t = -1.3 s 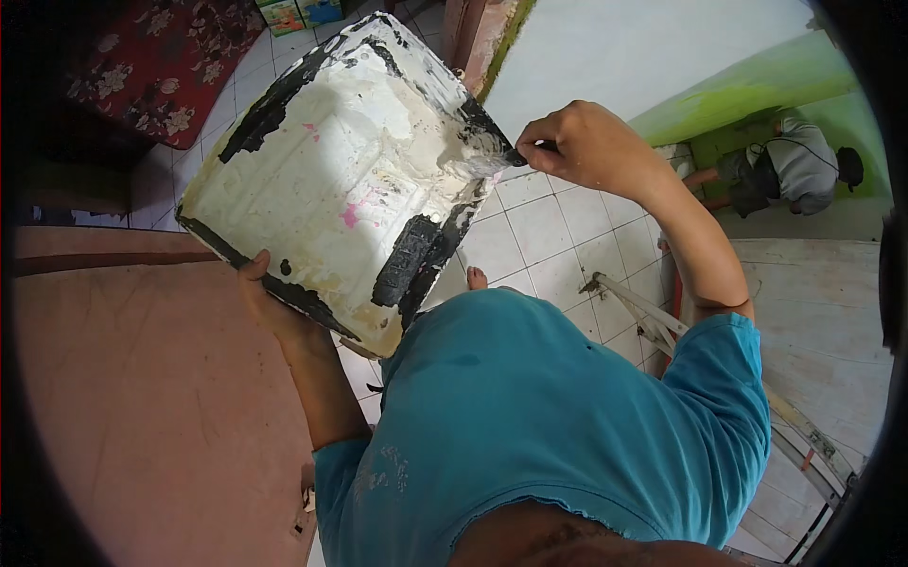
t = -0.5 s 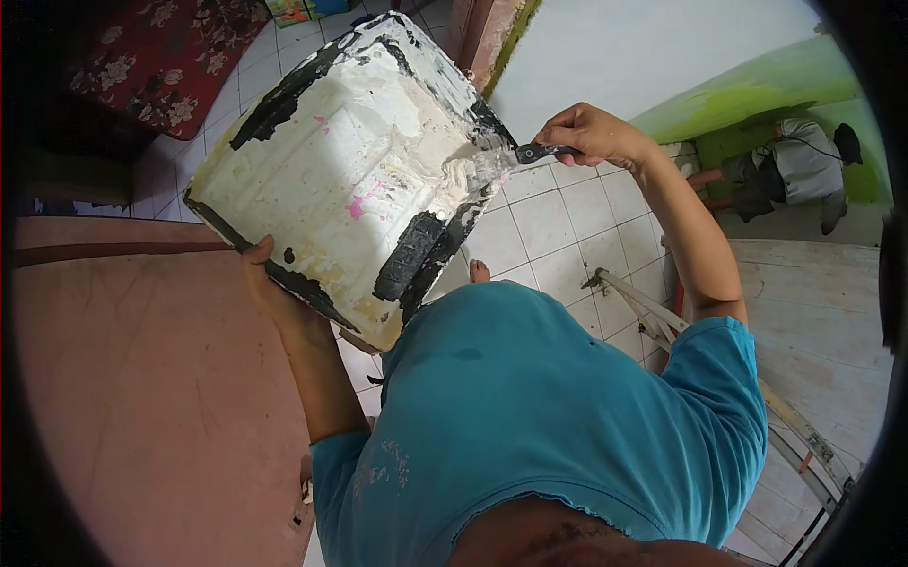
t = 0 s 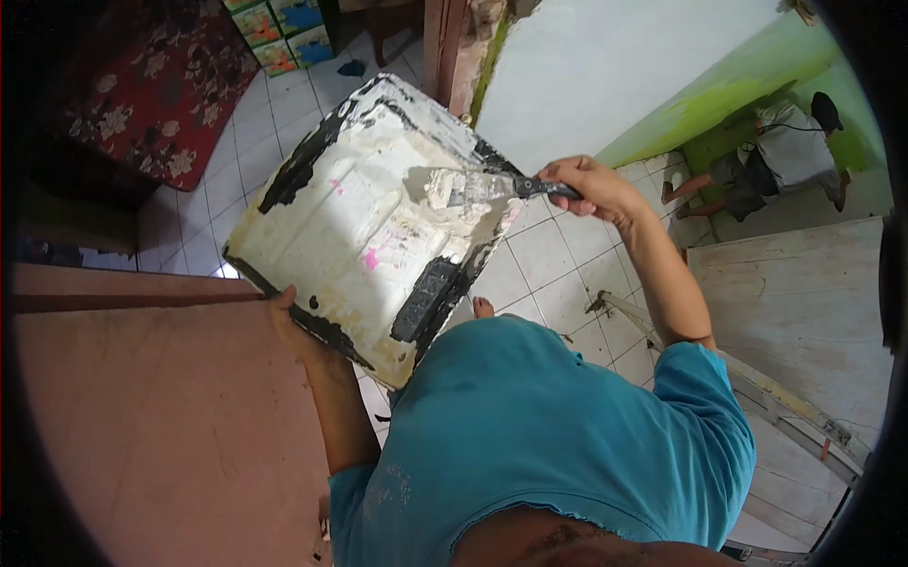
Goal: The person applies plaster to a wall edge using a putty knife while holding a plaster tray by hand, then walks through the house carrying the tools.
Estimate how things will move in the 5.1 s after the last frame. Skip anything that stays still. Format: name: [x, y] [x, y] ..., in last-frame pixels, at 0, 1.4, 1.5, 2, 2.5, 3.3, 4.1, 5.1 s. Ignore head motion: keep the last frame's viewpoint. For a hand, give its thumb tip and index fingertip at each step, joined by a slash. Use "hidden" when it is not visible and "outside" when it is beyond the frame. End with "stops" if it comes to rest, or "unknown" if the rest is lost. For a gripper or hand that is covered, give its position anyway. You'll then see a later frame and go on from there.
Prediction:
plaster-covered black tray: [372, 230] [429, 230] [432, 226] [443, 210] [432, 220] [424, 227] stops
black-handled putty knife: [509, 186] outside outside outside outside hidden hidden [689, 29]
left hand: [290, 291]/[295, 255] [331, 328]/[323, 273] [332, 326]/[324, 272] [348, 312]/[339, 259] [333, 320]/[326, 264] [322, 329]/[318, 275] [325, 331]/[321, 275] [319, 327]/[313, 268]
right hand: [547, 174]/[534, 183] [754, 34]/[745, 7] [742, 23]/outside unknown

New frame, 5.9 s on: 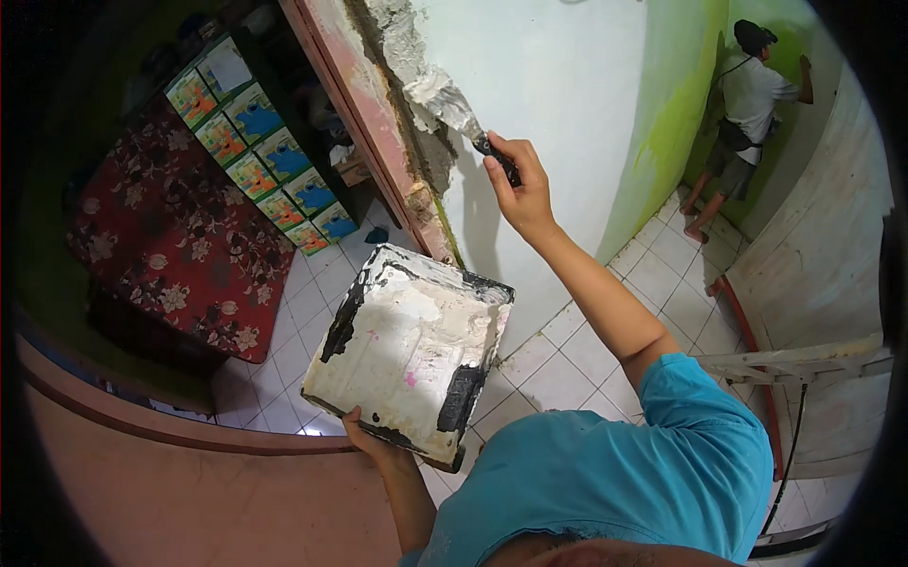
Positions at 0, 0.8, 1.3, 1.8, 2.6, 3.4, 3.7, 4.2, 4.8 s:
plaster-covered black tray: [410, 353] [405, 364] [401, 371] [405, 370] [401, 354] stops
black-handled putty knife: [471, 129] [475, 168] [450, 7] [455, 120] [511, 300] [492, 319] [490, 330] [464, 333] [470, 326]
left hand: [356, 409]/[356, 381] [352, 419]/[351, 389] [349, 426]/[349, 390] [351, 422]/[351, 391] [357, 396]/[358, 378] stops
right hand: [490, 165]/[494, 143] [494, 199]/[497, 176] [473, 52]/[482, 28] [478, 158]/[482, 131] [529, 303]/[527, 290] [505, 312]/[521, 325] [502, 322]/[515, 336] [482, 331]/[480, 324] [485, 328]/[485, 325]

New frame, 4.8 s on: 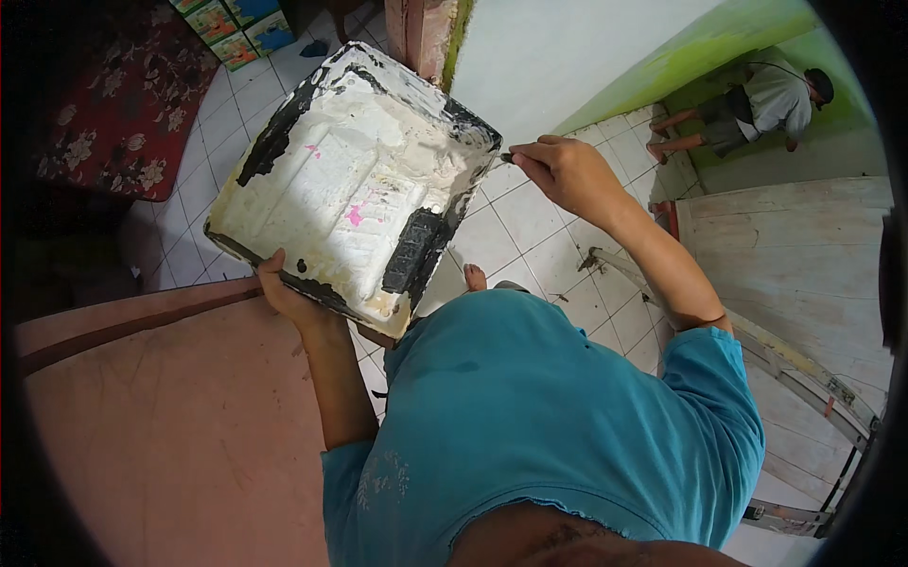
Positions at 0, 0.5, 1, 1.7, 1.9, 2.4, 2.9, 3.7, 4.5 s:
plaster-covered black tray: [353, 190] [351, 190] [361, 182] [351, 184] [356, 184] [354, 181] [346, 172] hidden hidden
black-handled putty knife: [492, 157] [492, 160] [499, 166] [488, 148] [493, 149] [497, 142] [481, 141] [481, 152] [471, 162]
right hand: [519, 167]/[515, 162] [524, 168]/[520, 163] [530, 156]/[530, 152] [518, 138]/[514, 133] [522, 140]/[517, 136] [523, 133]/[521, 129] [508, 126]/[508, 125] [508, 134]/[508, 132] [497, 136]/[500, 134]

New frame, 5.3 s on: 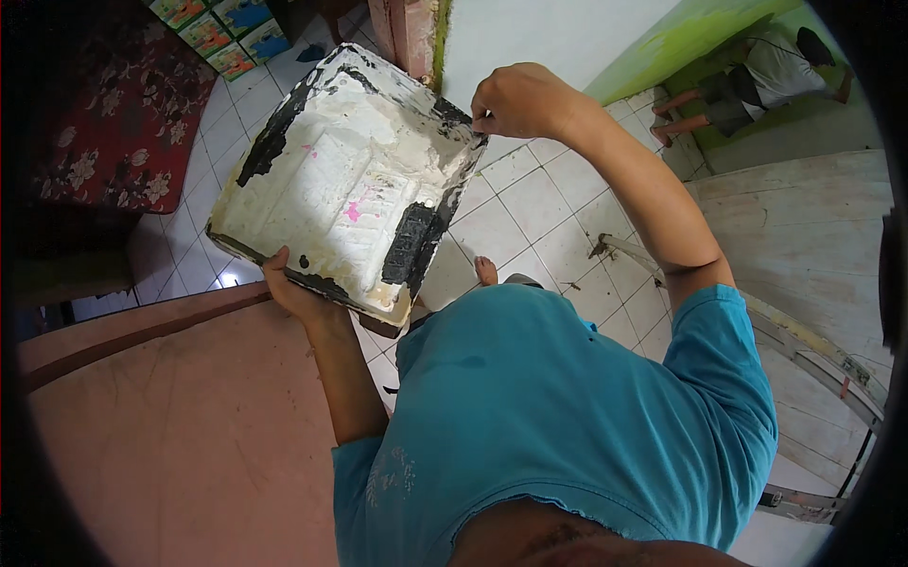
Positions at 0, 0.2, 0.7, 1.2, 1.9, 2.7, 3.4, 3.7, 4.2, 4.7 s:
plaster-covered black tray: [348, 186] [348, 190] [343, 187] [347, 196] [391, 214] [422, 213] [420, 203] [416, 197] [404, 206] [383, 214]
black-handled putty knife: [471, 147] [472, 157] [465, 129] [511, 148] [610, 103] outside outside outside outside outside
left hand: [282, 250]/[282, 222] [282, 254]/[282, 226] [278, 247]/[279, 219] [272, 274]/[277, 231] [270, 340]/[270, 280] [313, 385]/[290, 301] [321, 363]/[297, 288] [313, 352]/[293, 282] [290, 354]/[273, 282] [273, 351]/[263, 289]
right hand: [485, 127]/[490, 122] [485, 135]/[488, 129] [478, 111]/[492, 105] [536, 130]/[537, 148] [648, 105]/[627, 125] outside outside outside outside [626, 10]/outside

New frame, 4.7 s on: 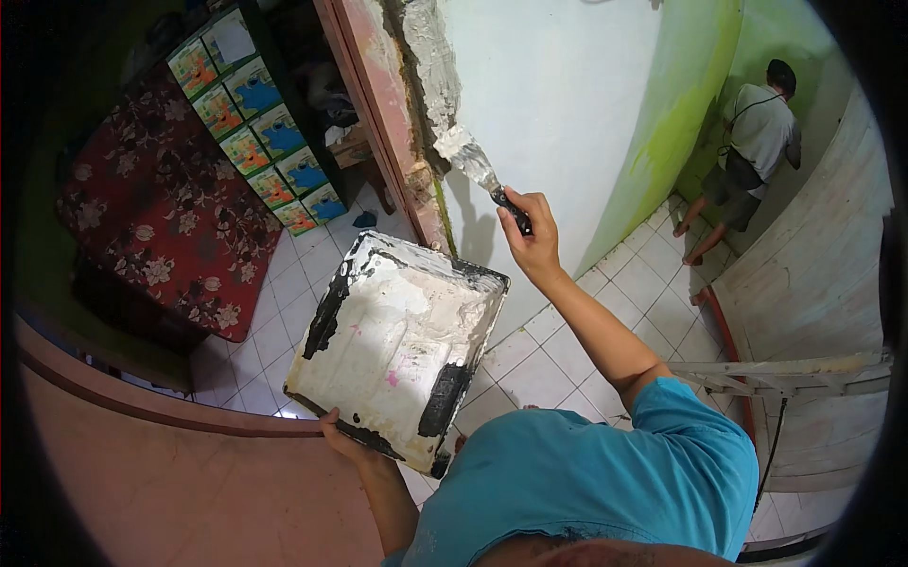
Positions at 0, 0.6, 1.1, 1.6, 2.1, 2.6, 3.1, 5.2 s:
plaster-covered black tray: [399, 350] [396, 353] [395, 344] [394, 339] [391, 349] [402, 347] [415, 334] [401, 351]
black-handled putty knife: [487, 180] [492, 175] [485, 191] [477, 202] [498, 185] [492, 150] [499, 141] [481, 160]
left hand: [333, 411]/[332, 385] [334, 413]/[332, 385] [332, 404]/[331, 377] [332, 397]/[336, 369] [331, 408]/[331, 382] [348, 411]/[340, 385] [361, 396]/[352, 375] [340, 413]/[336, 386]
right hand: [500, 208]/[506, 187] [499, 206]/[507, 186] [494, 220]/[502, 200] [488, 227]/[496, 210] [513, 204]/[513, 184] [513, 164]/[505, 142] [526, 156]/[513, 135] [505, 174]/[508, 181]

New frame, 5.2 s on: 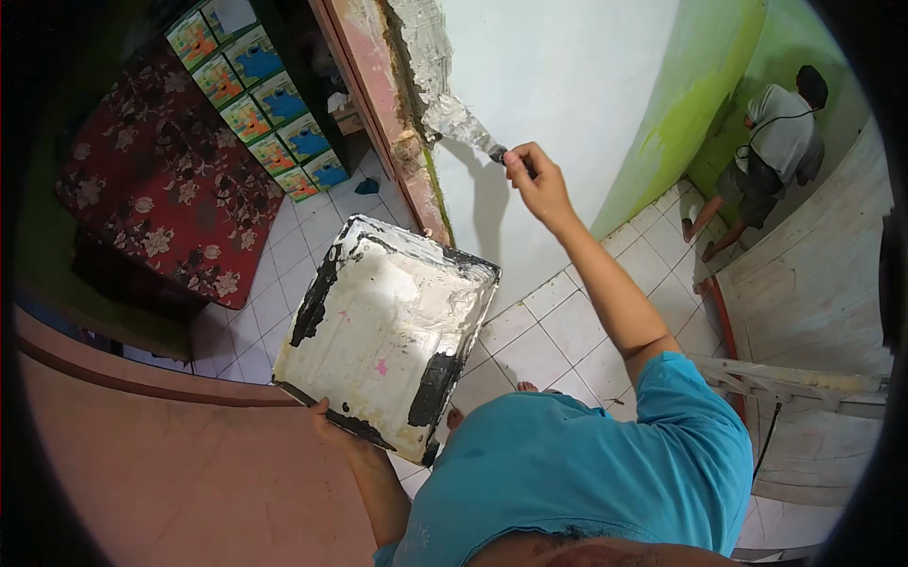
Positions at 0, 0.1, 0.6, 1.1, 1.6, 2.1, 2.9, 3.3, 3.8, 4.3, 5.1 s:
plaster-covered black tray: [389, 337] [388, 339] [384, 353] [381, 353] [374, 341] [375, 339] [366, 357] [359, 362] [369, 356] [367, 341] [358, 342]
black-handled putty knife: [482, 140] [483, 164] [481, 195] [476, 210] [481, 185] [475, 116] outside [469, 58] outside [470, 157] [473, 212]
left hand: [325, 401]/[322, 371] [325, 404]/[322, 374] [324, 414]/[323, 382] [320, 412]/[322, 382] [311, 402]/[313, 373] [311, 398]/[312, 370] [304, 420]/[308, 383] [299, 424]/[301, 389] [306, 418]/[310, 385] [307, 401]/[311, 371] [302, 400]/[307, 372]
right hand: [508, 157]/[511, 164] [504, 178]/[506, 186] [497, 211]/[496, 221] [490, 223]/[491, 232] [496, 206]/[495, 215] [486, 152]/[497, 145] outside [492, 96]/[501, 67] outside [481, 197]/[490, 166] [488, 249]/[495, 221]

